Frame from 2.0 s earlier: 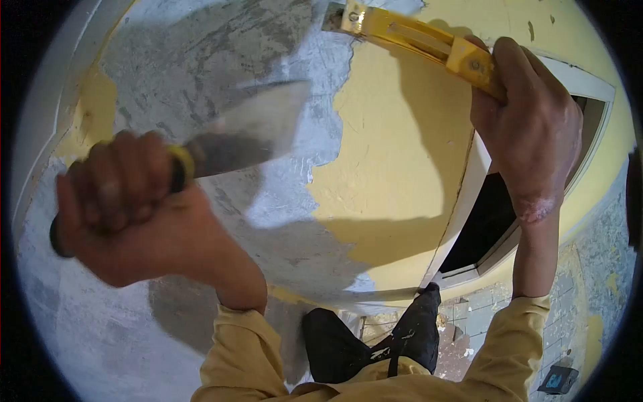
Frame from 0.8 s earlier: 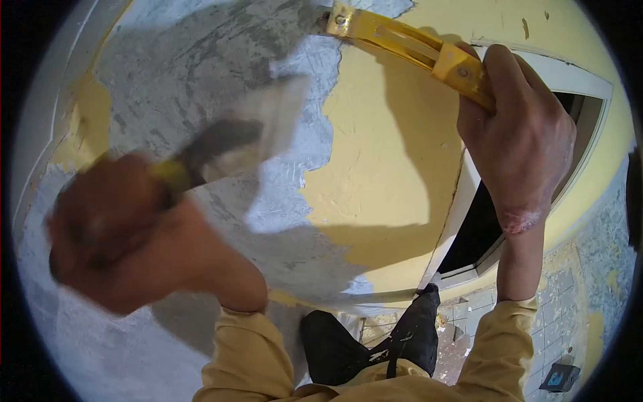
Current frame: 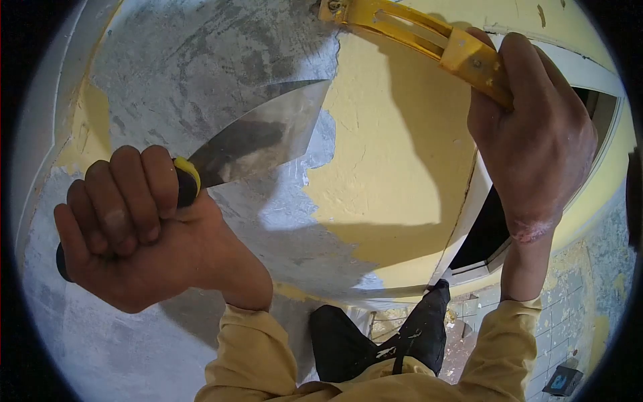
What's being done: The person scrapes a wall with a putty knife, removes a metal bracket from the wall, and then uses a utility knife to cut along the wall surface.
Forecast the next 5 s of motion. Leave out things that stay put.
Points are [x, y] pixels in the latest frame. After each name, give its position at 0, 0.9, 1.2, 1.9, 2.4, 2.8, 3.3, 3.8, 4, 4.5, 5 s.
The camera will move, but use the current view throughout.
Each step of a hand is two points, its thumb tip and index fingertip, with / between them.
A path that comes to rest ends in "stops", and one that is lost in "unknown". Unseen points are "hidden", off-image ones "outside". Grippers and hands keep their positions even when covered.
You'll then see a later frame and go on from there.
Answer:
putty knife with black and yellow handle: [195, 175] [178, 144] [102, 179] [105, 167] [166, 128] [140, 151] [191, 225] [213, 219] [217, 221] [221, 230] [196, 244]
long yellow scraper knife: [442, 46] [442, 54] [446, 57] [443, 57] [443, 57] [443, 55] [441, 53] [441, 52] [446, 56] stops
left hand: [71, 220]/[110, 252] [38, 167]/[72, 221] [58, 169]/[94, 210] unknown
right hand: [496, 80]/[505, 61] [489, 89]/[506, 83] [489, 82]/[511, 85] [490, 88]/[509, 92] [487, 84]/[512, 93] [486, 72]/[515, 89] [478, 75]/[502, 82] [489, 84]/[497, 68] [490, 87]/[498, 59] [491, 90]/[498, 57] [490, 89]/[501, 70]

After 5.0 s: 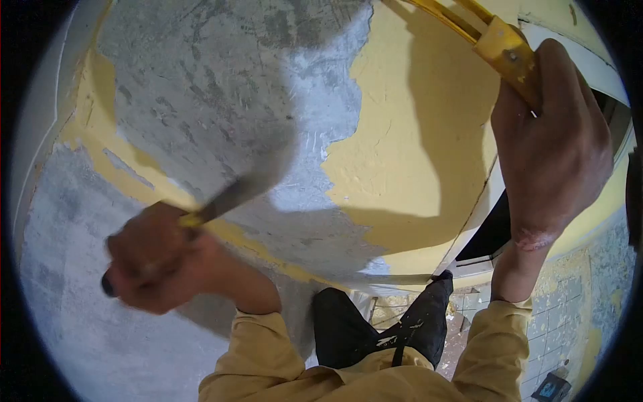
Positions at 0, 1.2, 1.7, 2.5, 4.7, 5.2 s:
putty knife with black and yellow handle: [199, 218] [172, 211] [243, 223] [267, 234] [221, 243] [249, 237]
long yellow scraper knife: [485, 36] [489, 38] [491, 37] [492, 37] [491, 40] [500, 37]
left hand: [111, 263]/[144, 269] [93, 268]/[128, 274] [136, 292]/[170, 287] [171, 322]/[196, 308] [154, 297]/[178, 298] [179, 316]/[205, 309]
right hand: [525, 73]/[537, 55] [517, 74]/[535, 81] [519, 73]/[537, 74] [516, 74]/[533, 73] [519, 78]/[534, 71] [527, 75]/[542, 62]

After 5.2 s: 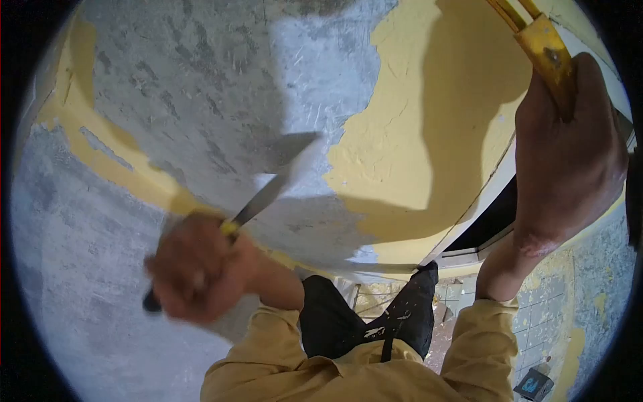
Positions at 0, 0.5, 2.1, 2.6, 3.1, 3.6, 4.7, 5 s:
putty knife with black and yellow handle: [235, 224] [226, 224] [212, 256] [209, 222] [216, 214] [219, 233] [239, 196] [219, 212]
left hand: [157, 322]/[186, 312] [147, 303]/[181, 300] [145, 309]/[177, 306] [115, 306]/[153, 307] [101, 320]/[147, 312] [113, 342]/[153, 329] [130, 347]/[149, 326] [130, 343]/[147, 312]

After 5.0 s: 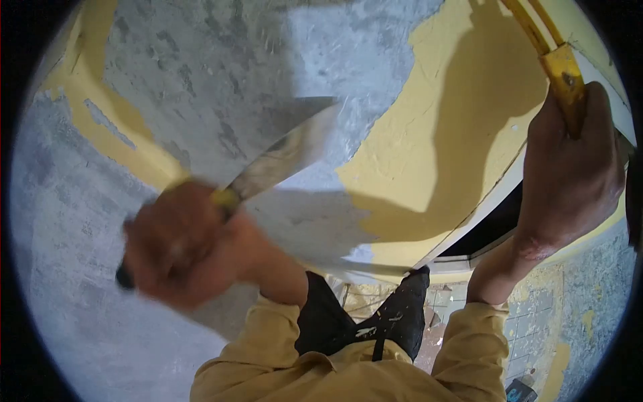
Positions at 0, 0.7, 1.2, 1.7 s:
putty knife with black and yellow handle: [231, 195] [198, 239] [228, 268] [201, 234]
left hand: [123, 334]/[144, 300] [117, 317]/[163, 311] [144, 343]/[175, 337] [130, 308]/[167, 308]

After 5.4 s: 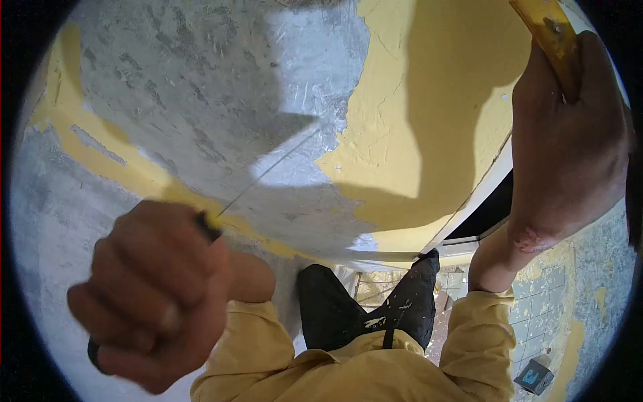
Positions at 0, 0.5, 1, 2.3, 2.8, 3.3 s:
putty knife with black and yellow handle: [214, 219] [213, 251] [196, 206] [214, 218] [282, 220] [227, 193]
left hand: [125, 368]/[160, 338] [137, 376]/[163, 345] [89, 338]/[119, 318] [136, 329]/[168, 290] outside/[229, 331] [130, 243]/[185, 227]

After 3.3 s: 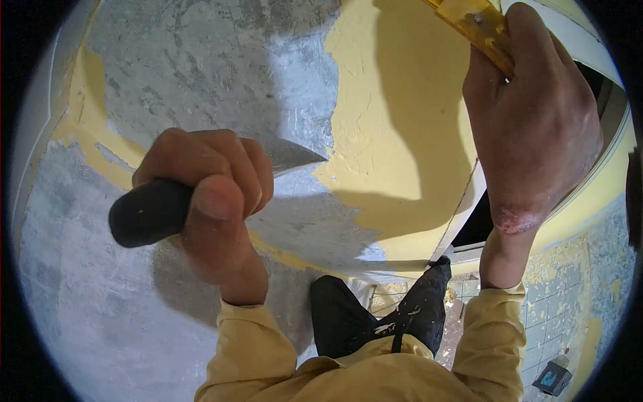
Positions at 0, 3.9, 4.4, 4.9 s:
putty knife with black and yellow handle: [236, 183] [292, 177] [283, 180] [276, 159]
left hand: [185, 202]/[211, 205] [244, 267]/[237, 247] [246, 264]/[237, 244] [287, 158]/[269, 165]

